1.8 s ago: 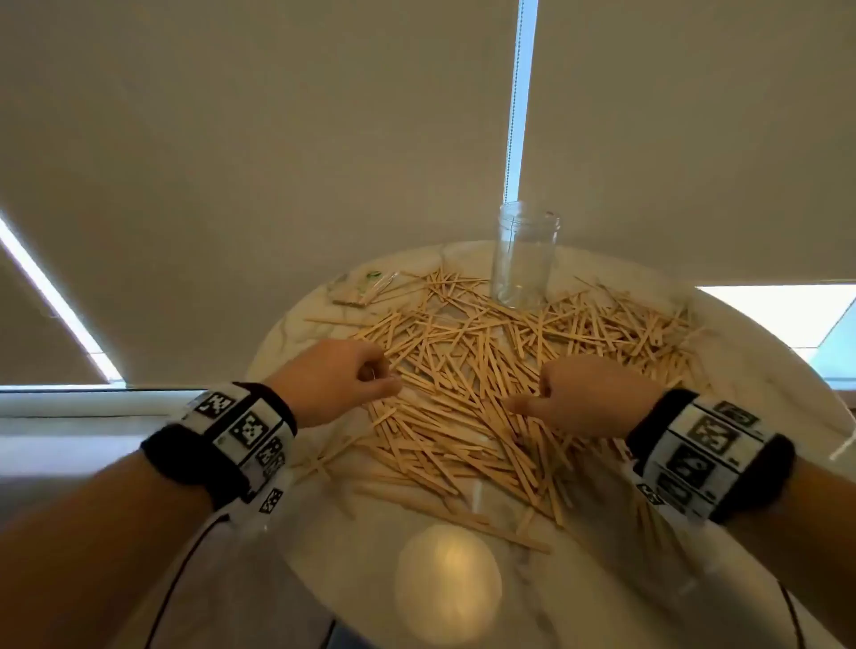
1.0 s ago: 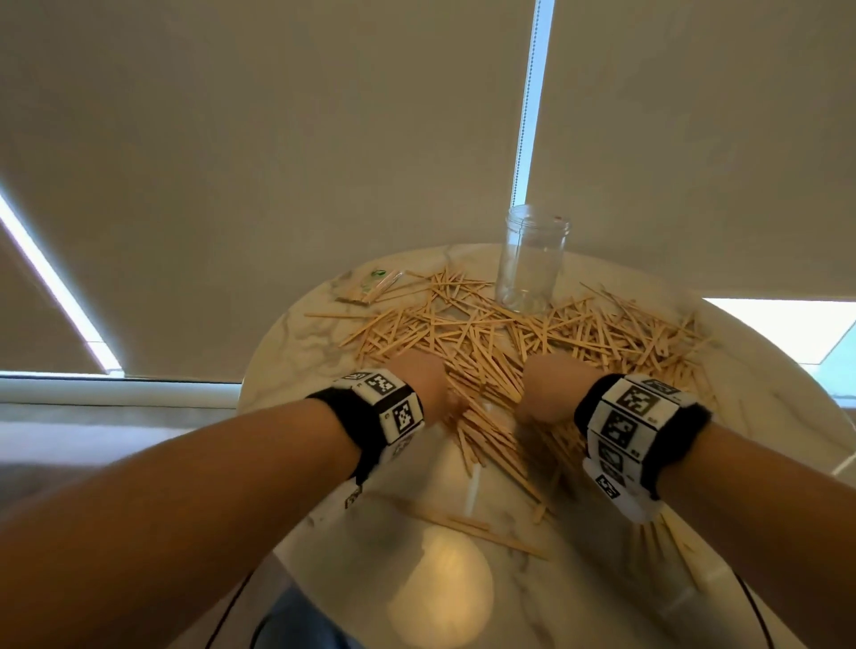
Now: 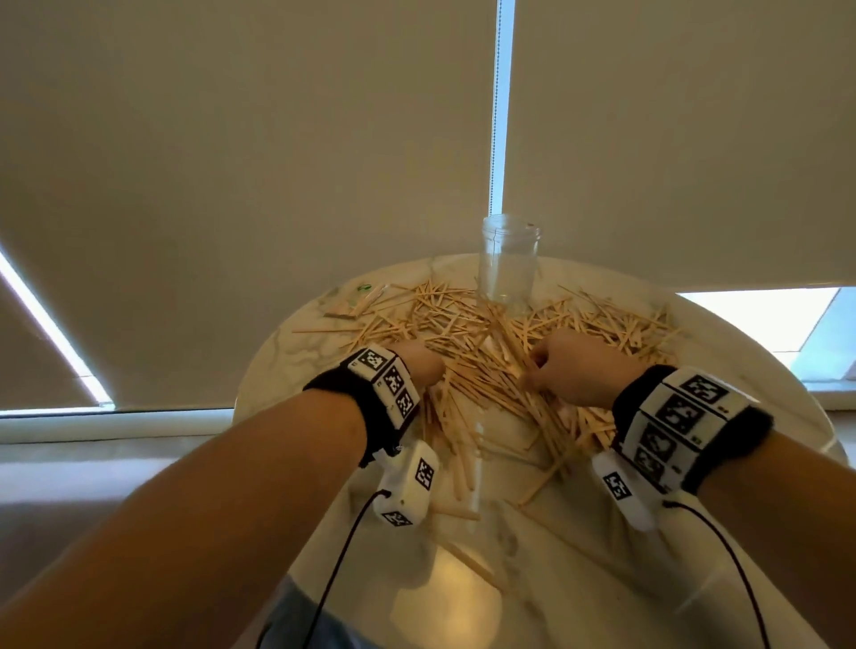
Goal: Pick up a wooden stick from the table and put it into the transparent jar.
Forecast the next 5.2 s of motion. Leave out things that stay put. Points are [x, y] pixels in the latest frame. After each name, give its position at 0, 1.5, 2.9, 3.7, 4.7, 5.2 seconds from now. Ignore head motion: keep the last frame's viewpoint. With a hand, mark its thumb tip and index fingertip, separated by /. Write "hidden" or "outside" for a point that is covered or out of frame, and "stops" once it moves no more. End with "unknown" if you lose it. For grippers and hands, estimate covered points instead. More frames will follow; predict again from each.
bundle of wooden sticks: [527, 377] [467, 312] [428, 286] [498, 335] [495, 302] [520, 238]
left hand: [438, 373]/[436, 381] [485, 297]/[489, 317] [448, 258]/[449, 286] [537, 359]/[521, 345] [442, 237]/[480, 282] [466, 228]/[479, 248]
right hand: [517, 379]/[534, 391] [492, 252]/[481, 256] [474, 390]/[468, 409] [490, 283]/[495, 308] [529, 272]/[533, 318] [546, 217]/[559, 264]

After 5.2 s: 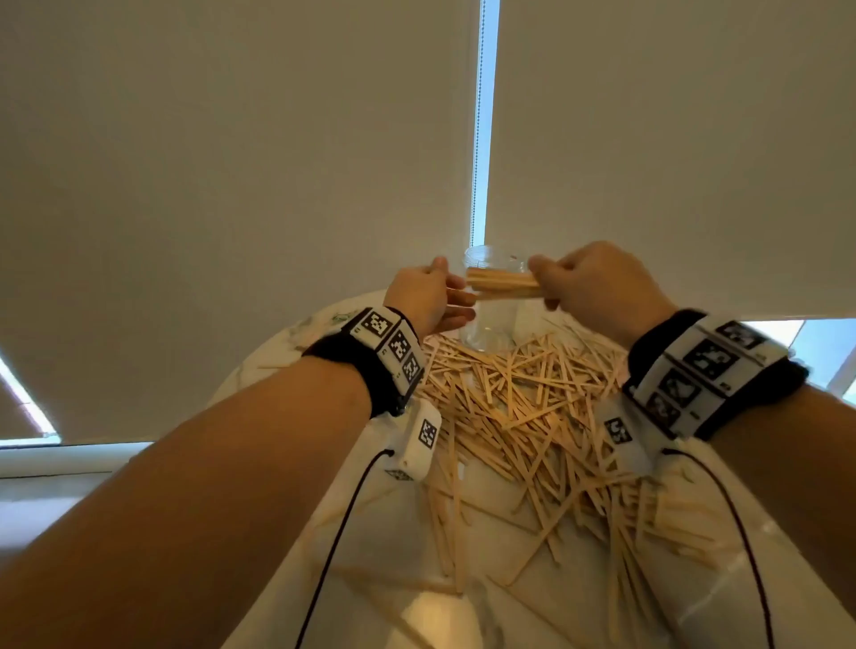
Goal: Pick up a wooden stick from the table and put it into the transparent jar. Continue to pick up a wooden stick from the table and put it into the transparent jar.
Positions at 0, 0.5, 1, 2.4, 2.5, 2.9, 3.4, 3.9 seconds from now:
bundle of wooden sticks: [506, 282] [498, 263] [493, 308] [486, 325] stops
bundle of wooden sticks: hidden hidden hidden [530, 469] [530, 470] [539, 472] [530, 421] [465, 365]
left hand: [446, 264]/[461, 285] [518, 280]/[466, 242] [510, 284]/[465, 243] [395, 472]/[384, 477] [396, 457]/[383, 469] [404, 393]/[401, 411] [456, 371]/[432, 409] [478, 324]/[487, 361]
right hand: [533, 257]/[546, 307] [490, 243]/[510, 244] [480, 255]/[486, 261] [496, 467]/[524, 454] [497, 468]/[519, 454] [508, 472]/[527, 462] [512, 413]/[522, 424] [465, 379]/[457, 382]

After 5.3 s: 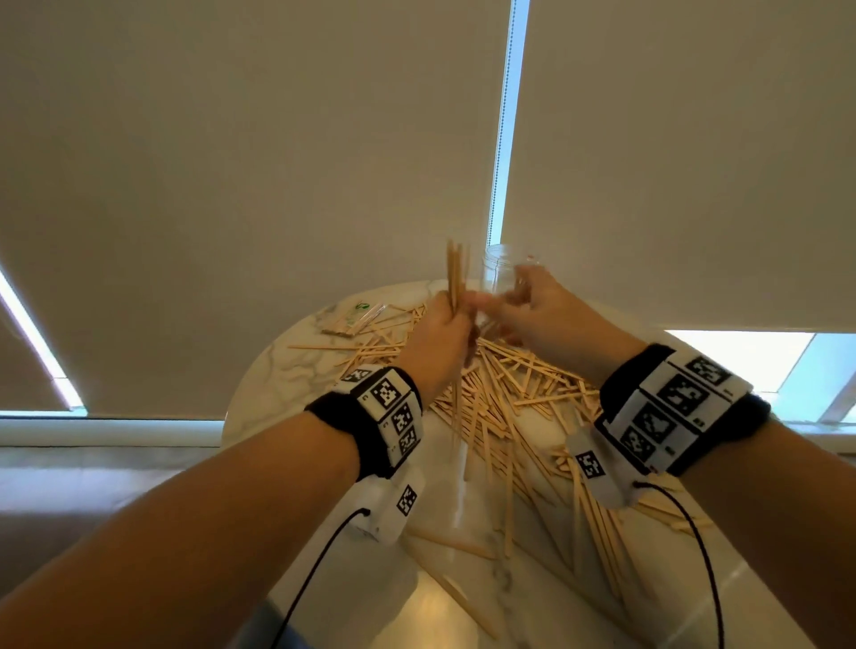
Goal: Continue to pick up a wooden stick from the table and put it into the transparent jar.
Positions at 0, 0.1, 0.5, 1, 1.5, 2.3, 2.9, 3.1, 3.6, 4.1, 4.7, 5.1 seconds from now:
bundle of wooden sticks: [456, 314] [436, 300] [422, 301] [445, 487] [439, 450] [414, 390] [464, 341] [452, 337] [406, 321] [465, 344] [449, 322] [424, 308]
small bunch of wooden sticks: hidden hidden hidden [526, 471] [530, 452] [509, 391] [488, 347] [481, 369] [507, 382] [483, 298] hidden hidden
left hand: [477, 290]/[484, 310] [448, 270]/[455, 288] [443, 283]/[448, 304] [441, 555]/[438, 514] [429, 468]/[413, 455] [438, 369]/[435, 393] [506, 336]/[477, 374] [479, 334]/[476, 355] [422, 312]/[431, 321] [511, 312]/[506, 345] [471, 301]/[485, 323] [430, 276]/[438, 293]
right hand: [470, 293]/[501, 263] [450, 396]/[468, 360] [455, 437]/[477, 441] [500, 451]/[540, 450] [492, 440]/[521, 439] [518, 398]/[523, 415] [492, 365]/[480, 363] [484, 375]/[482, 368] [515, 344]/[510, 343] [494, 297]/[491, 295] [473, 342]/[469, 342] [452, 398]/[455, 423]

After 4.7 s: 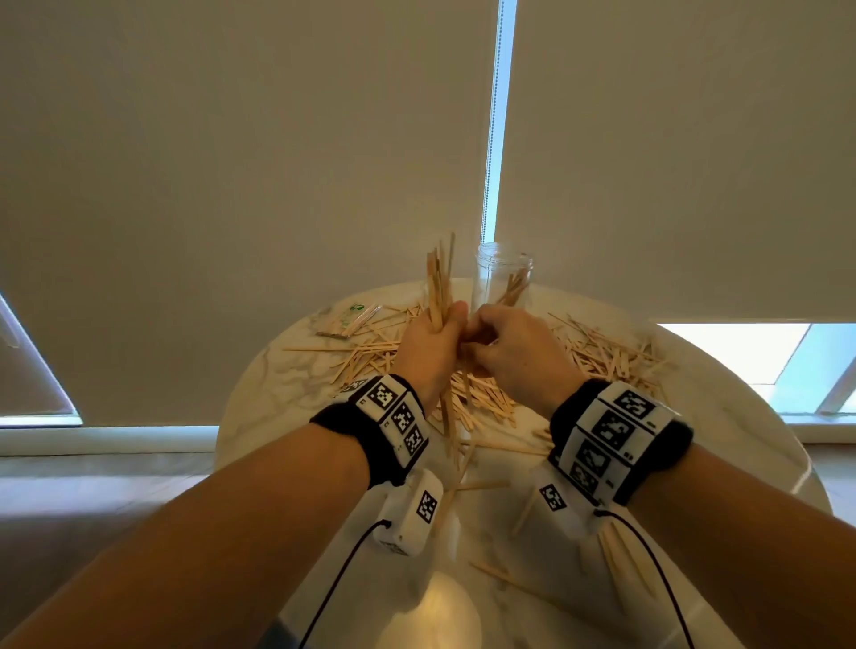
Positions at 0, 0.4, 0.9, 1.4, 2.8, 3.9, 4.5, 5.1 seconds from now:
bundle of wooden sticks: [441, 321] [416, 307] [391, 326] [449, 340] [445, 319] [493, 353] [521, 248] [504, 282]
left hand: [462, 299]/[477, 321] [421, 276]/[430, 292] [415, 282]/[419, 318] [473, 334]/[460, 364] [453, 294]/[480, 323] [489, 299]/[499, 327] [465, 280]/[454, 270] [523, 280]/[494, 261]
right hand: [465, 341]/[461, 340] [445, 397]/[449, 422] [471, 351]/[465, 377] [458, 286]/[467, 252] [443, 378]/[445, 390] [496, 364]/[512, 375] [522, 237]/[557, 264] [493, 263]/[502, 259]

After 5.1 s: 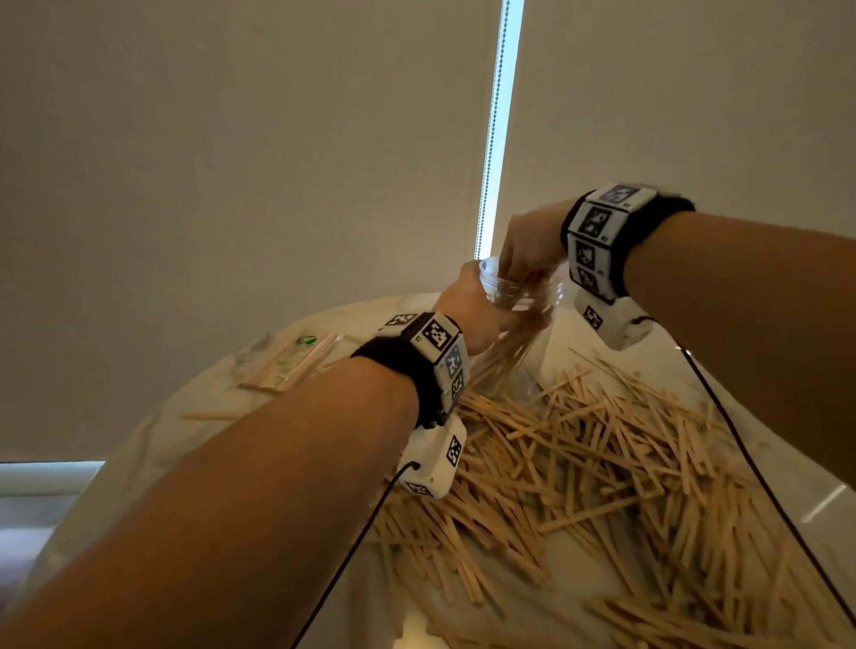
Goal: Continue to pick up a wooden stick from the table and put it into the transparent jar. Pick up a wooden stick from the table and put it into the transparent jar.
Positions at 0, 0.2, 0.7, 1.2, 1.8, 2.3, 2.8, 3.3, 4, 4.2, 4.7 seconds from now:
bundle of wooden sticks: [514, 308] [519, 326] [524, 362] stops
small bunch of wooden sticks: hidden hidden hidden outside outside outside outside outside [588, 580] [556, 584] [535, 580]
left hand: [555, 320]/[505, 283] [519, 323]/[486, 268] [527, 446]/[489, 426] outside outside [413, 595]/[406, 603] [526, 608]/outside [500, 512]/[533, 565] [551, 531]/[592, 514] [513, 514]/[569, 512] [565, 511]/[592, 522]
right hand: [504, 285]/[514, 279] [501, 301]/[520, 285] [558, 327]/[584, 344] outside outside outside outside outside [613, 560]/[587, 563] [565, 606]/[545, 593] [543, 601]/[517, 593]

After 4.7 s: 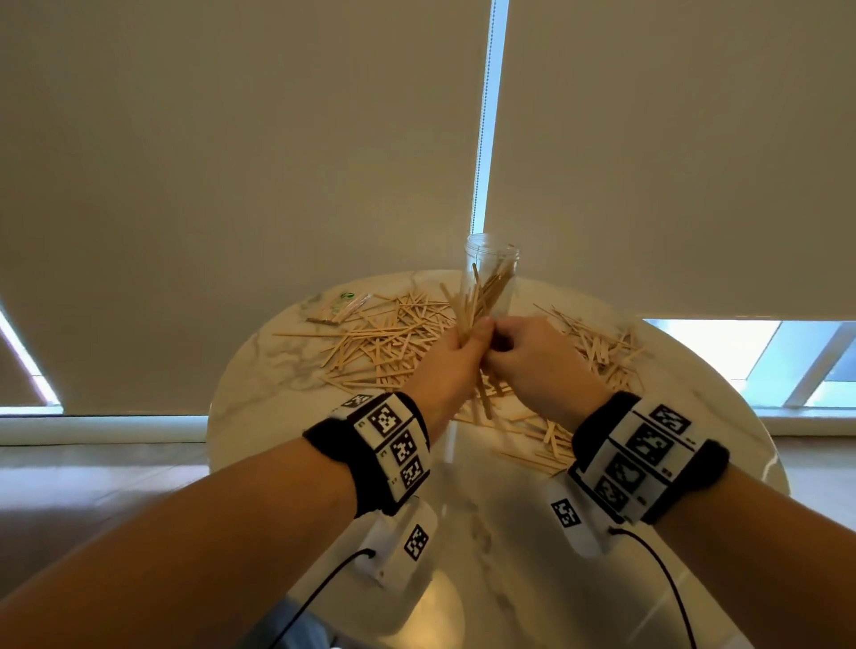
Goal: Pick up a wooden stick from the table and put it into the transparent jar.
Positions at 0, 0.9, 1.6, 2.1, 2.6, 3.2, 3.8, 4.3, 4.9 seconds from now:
small bunch of wooden sticks: [473, 345] [521, 423] [443, 354] [439, 365] [420, 358] [406, 356] [395, 342] [368, 339] [448, 302]
small bunch of wooden sticks: hidden [583, 467] [526, 448] [515, 448] [491, 427] [480, 422] [466, 422] [467, 359] [477, 320]
left hand: [483, 311]/[503, 334] [536, 465]/[525, 445] [466, 380]/[446, 382] [461, 390]/[443, 392] [432, 343]/[423, 362] [419, 349]/[419, 372] [404, 335]/[414, 357] [390, 316]/[393, 343] [503, 346]/[466, 289]
right hand: [475, 347]/[465, 347] [625, 464]/[631, 462] [494, 451]/[504, 413] [497, 475]/[484, 420] [489, 436]/[474, 410] [493, 424]/[466, 403] [482, 421]/[465, 411] [479, 367]/[474, 373] [463, 312]/[459, 315]

